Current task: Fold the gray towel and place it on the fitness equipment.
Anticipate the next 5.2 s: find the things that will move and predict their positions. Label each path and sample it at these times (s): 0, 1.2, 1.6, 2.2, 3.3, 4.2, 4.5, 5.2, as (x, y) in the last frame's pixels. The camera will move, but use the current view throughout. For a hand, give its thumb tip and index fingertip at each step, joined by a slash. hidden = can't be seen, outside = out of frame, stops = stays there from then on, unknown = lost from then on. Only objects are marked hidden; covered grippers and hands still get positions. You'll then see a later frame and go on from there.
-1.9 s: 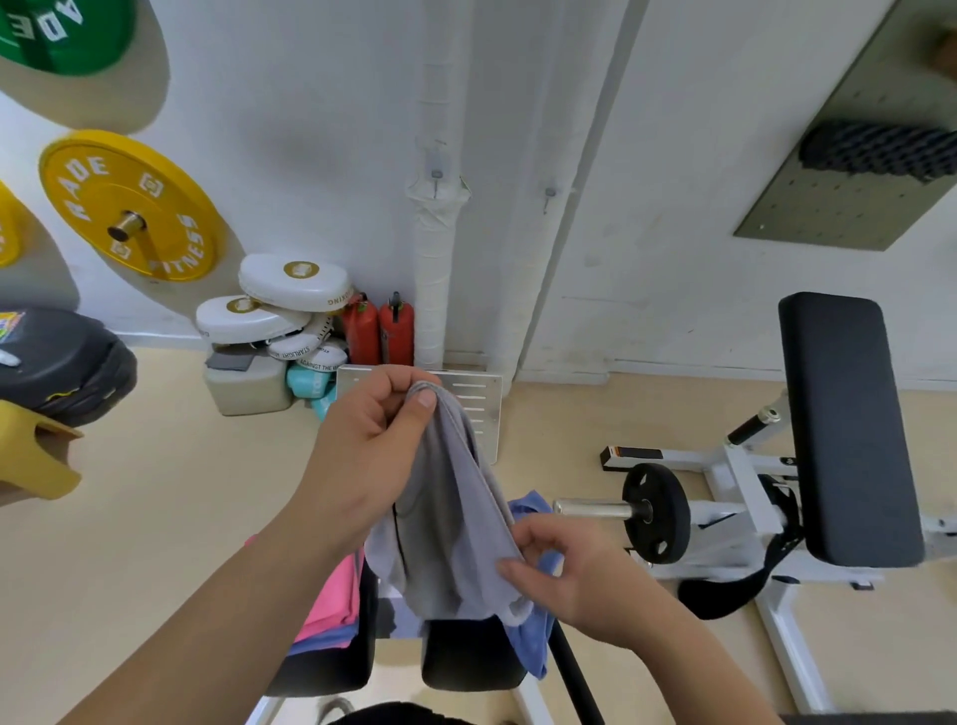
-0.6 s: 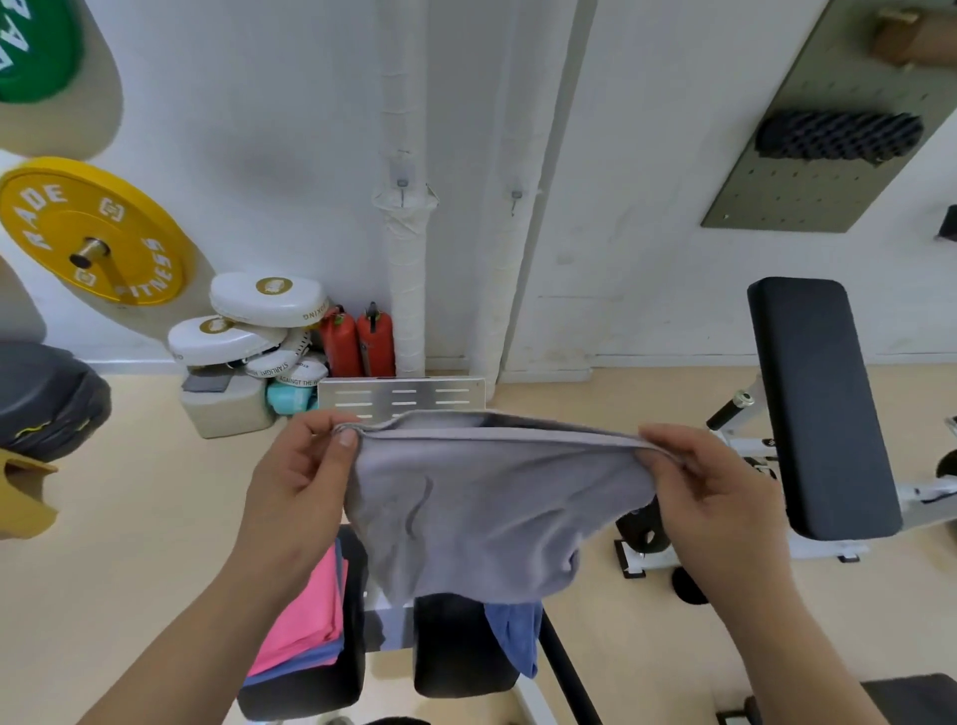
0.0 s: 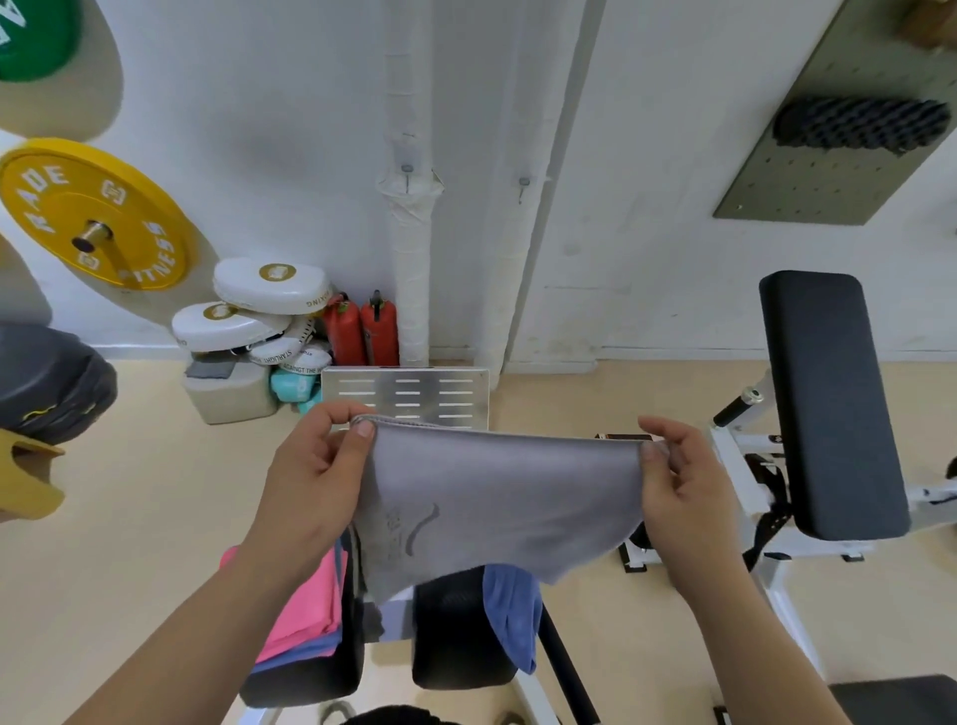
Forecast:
gray towel: (486, 498) (475, 587) (478, 592) (474, 563) (475, 544) (384, 559) (348, 537) (249, 594)
left hand: (364, 418)/(374, 415) (359, 606)/(370, 614) (377, 591)/(380, 610) (404, 575)/(395, 565) (429, 539)/(419, 538) (374, 548)/(386, 510) (344, 578)/(352, 541) (212, 618)/(228, 604)
right hand: (649, 447)/(639, 427) (598, 645)/(599, 649) (580, 583)/(571, 588) (517, 507)/(520, 507) (508, 527)/(515, 528) (388, 518)/(384, 530) (367, 513)/(364, 511) (267, 621)/(289, 549)

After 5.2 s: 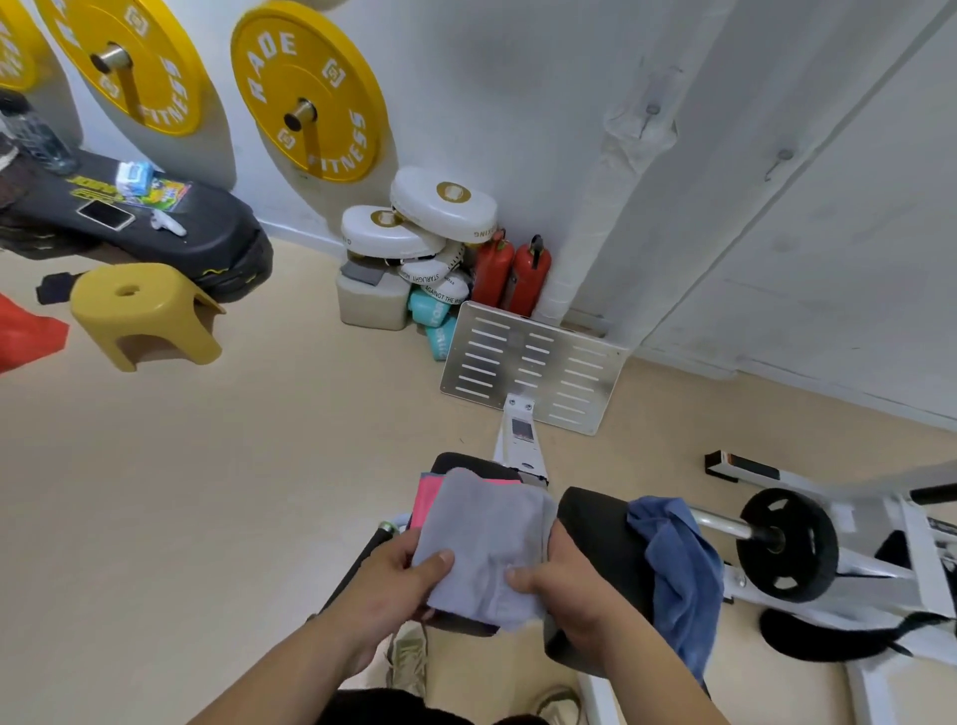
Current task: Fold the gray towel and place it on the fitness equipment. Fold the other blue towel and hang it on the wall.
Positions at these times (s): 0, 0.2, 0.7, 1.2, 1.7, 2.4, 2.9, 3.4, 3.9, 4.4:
gray towel: (483, 546) (471, 506) (489, 529) (479, 530) stops
blue towel: (682, 576) (682, 576) (682, 576) (682, 576) (682, 576) (732, 604) (882, 696) (884, 631) outside (893, 667)
left hand: (447, 556)/(458, 546) (435, 532)/(438, 525) (455, 561)/(469, 497) (459, 551)/(468, 491) (623, 603)/(627, 567) (692, 641)/(674, 609) (841, 658)/(840, 645) (880, 546)/(906, 559) outside (862, 574)/(893, 577)
right hand: (500, 580)/(507, 507) (486, 516)/(511, 464) (495, 548)/(525, 498) (499, 540)/(513, 496) (647, 604)/(646, 593) (753, 626)/(775, 641) outside outside outside outside

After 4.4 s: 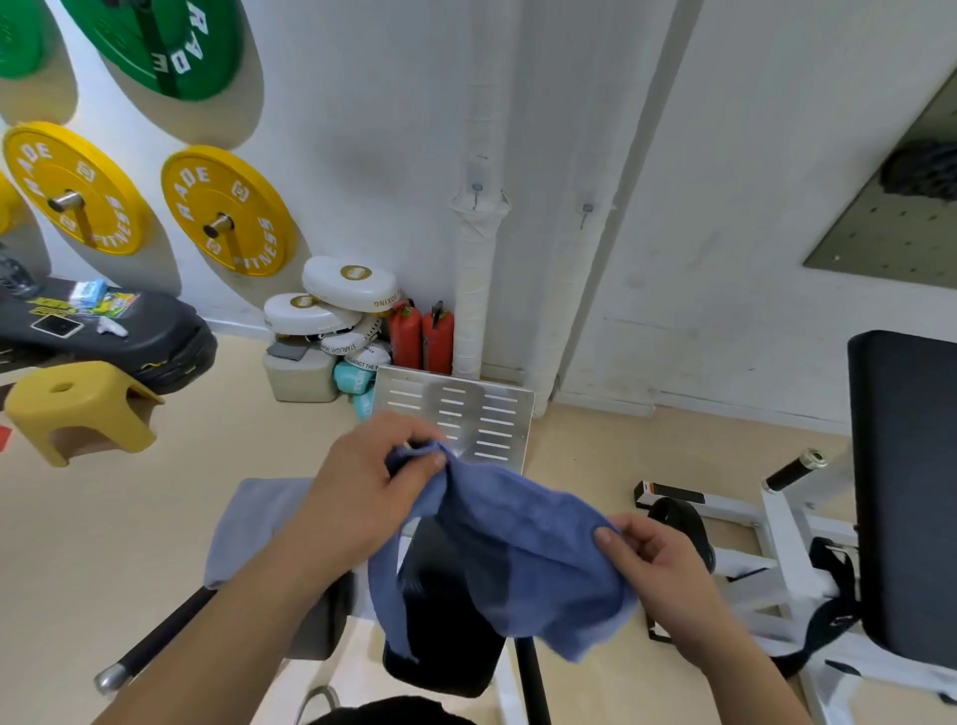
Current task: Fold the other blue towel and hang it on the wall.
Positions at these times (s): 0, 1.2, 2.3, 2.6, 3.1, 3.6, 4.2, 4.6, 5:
blue towel: (516, 550) (497, 501) (540, 576) (530, 600) (489, 621) (465, 595) (434, 594) (442, 547) (452, 578)
left hand: (434, 455)/(446, 449) (441, 471)/(441, 479) (495, 492)/(506, 493) (518, 525)/(549, 529) (495, 530)/(526, 528) (463, 503)/(486, 522) (453, 440)/(472, 464) (435, 434)/(461, 455) (401, 427)/(429, 438)
right hand: (596, 532)/(587, 544) (604, 520)/(588, 525) (586, 499)/(571, 526) (547, 530)/(538, 517) (507, 557)/(482, 533) (510, 560)/(492, 509) (471, 570)/(466, 536) (466, 585)/(462, 545) (501, 620)/(533, 604)

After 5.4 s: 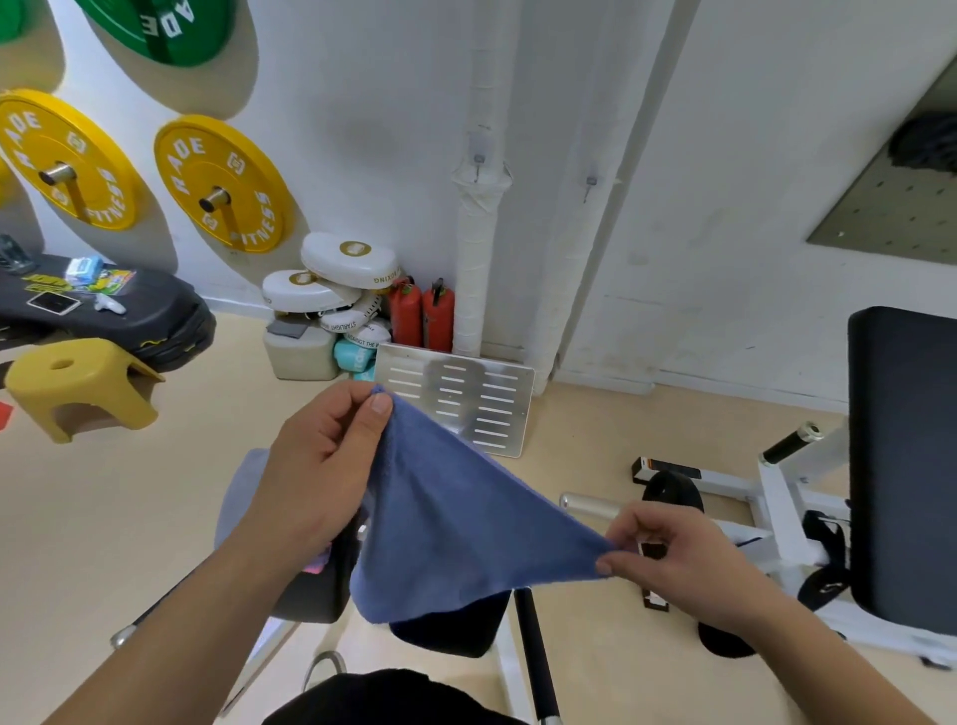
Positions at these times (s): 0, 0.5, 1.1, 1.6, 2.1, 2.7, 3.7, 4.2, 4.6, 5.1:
blue towel: (456, 523) (474, 498) (496, 445) (456, 573) (467, 547) (460, 550) (469, 591) (403, 549) (159, 531) outside
left hand: (376, 394)/(401, 407) (364, 381)/(385, 388) (355, 415)/(373, 422) (336, 571)/(344, 589) (369, 495)/(370, 509) (407, 511)/(405, 521) (402, 577)/(406, 547) (393, 531)/(371, 456) (167, 500)/(159, 478) outside
right hand: (601, 567)/(614, 564) (635, 542)/(665, 543) (623, 480)/(620, 474) (569, 618)/(575, 616) (560, 531)/(561, 537) (528, 549)/(526, 582) (544, 537)/(535, 541) (421, 505)/(409, 499) (190, 486)/(167, 490) outside

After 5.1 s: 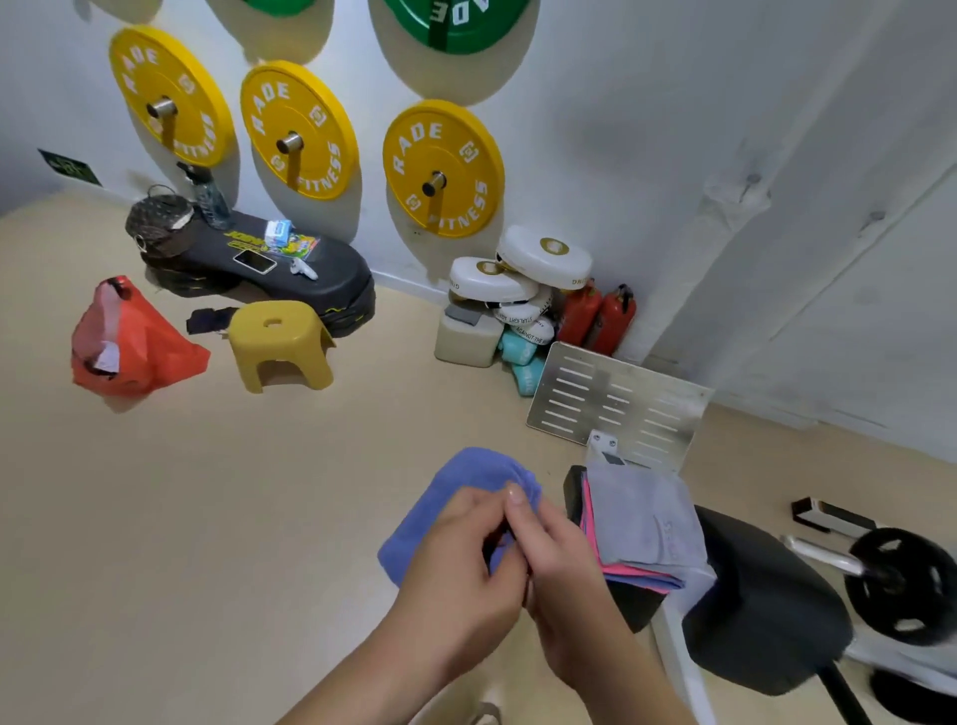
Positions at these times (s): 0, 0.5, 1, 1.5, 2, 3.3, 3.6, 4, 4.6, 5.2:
blue towel: (449, 505) (540, 419) (484, 231) (650, 147) outside outside outside outside outside outside
left hand: (520, 531)/(547, 526) (508, 415)/(517, 443) (493, 217)/(494, 213) (643, 117)/(651, 115) outside outside outside outside outside outside
right hand: (506, 495)/(479, 505) (596, 395)/(571, 388) (532, 286)/(527, 297) (689, 135)/(677, 148) outside outside outside outside outside outside

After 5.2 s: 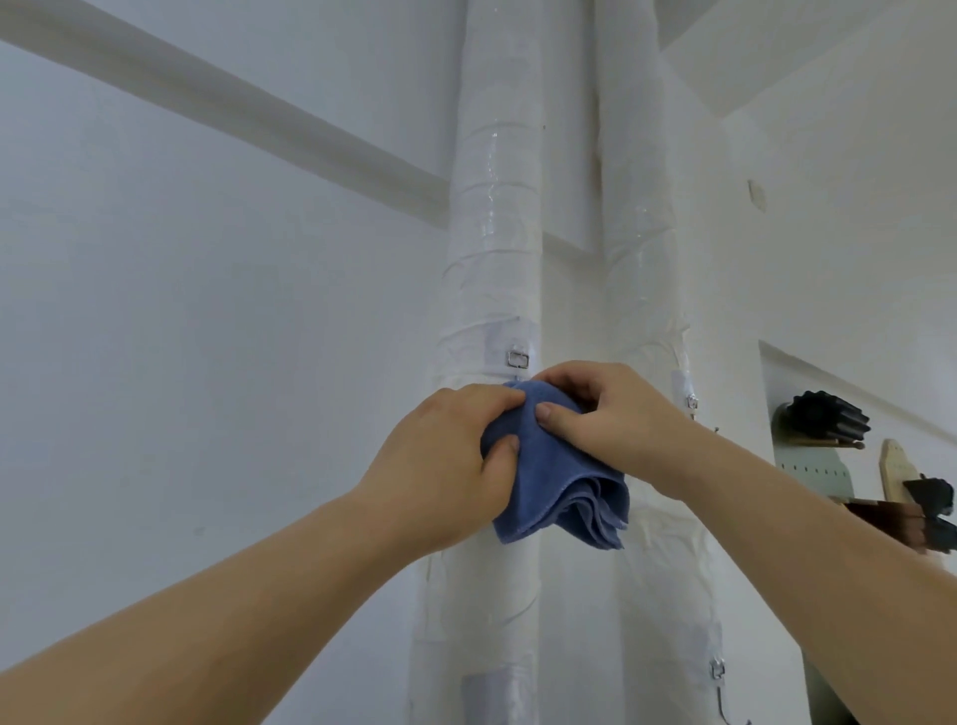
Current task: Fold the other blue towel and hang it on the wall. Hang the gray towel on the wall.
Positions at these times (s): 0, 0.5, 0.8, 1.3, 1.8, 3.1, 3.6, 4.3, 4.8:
blue towel: (556, 471) (555, 461) (543, 463) (543, 462) (533, 464) hidden hidden hidden hidden
left hand: (512, 432)/(531, 388) (509, 421)/(517, 374) (477, 397)/(485, 362) (444, 423)/(445, 378) (426, 447)/(434, 403) unknown
right hand: (543, 410)/(522, 393) (544, 402)/(525, 386) (537, 397)/(491, 391) (522, 379)/(487, 394) (533, 372)/(503, 370) unknown

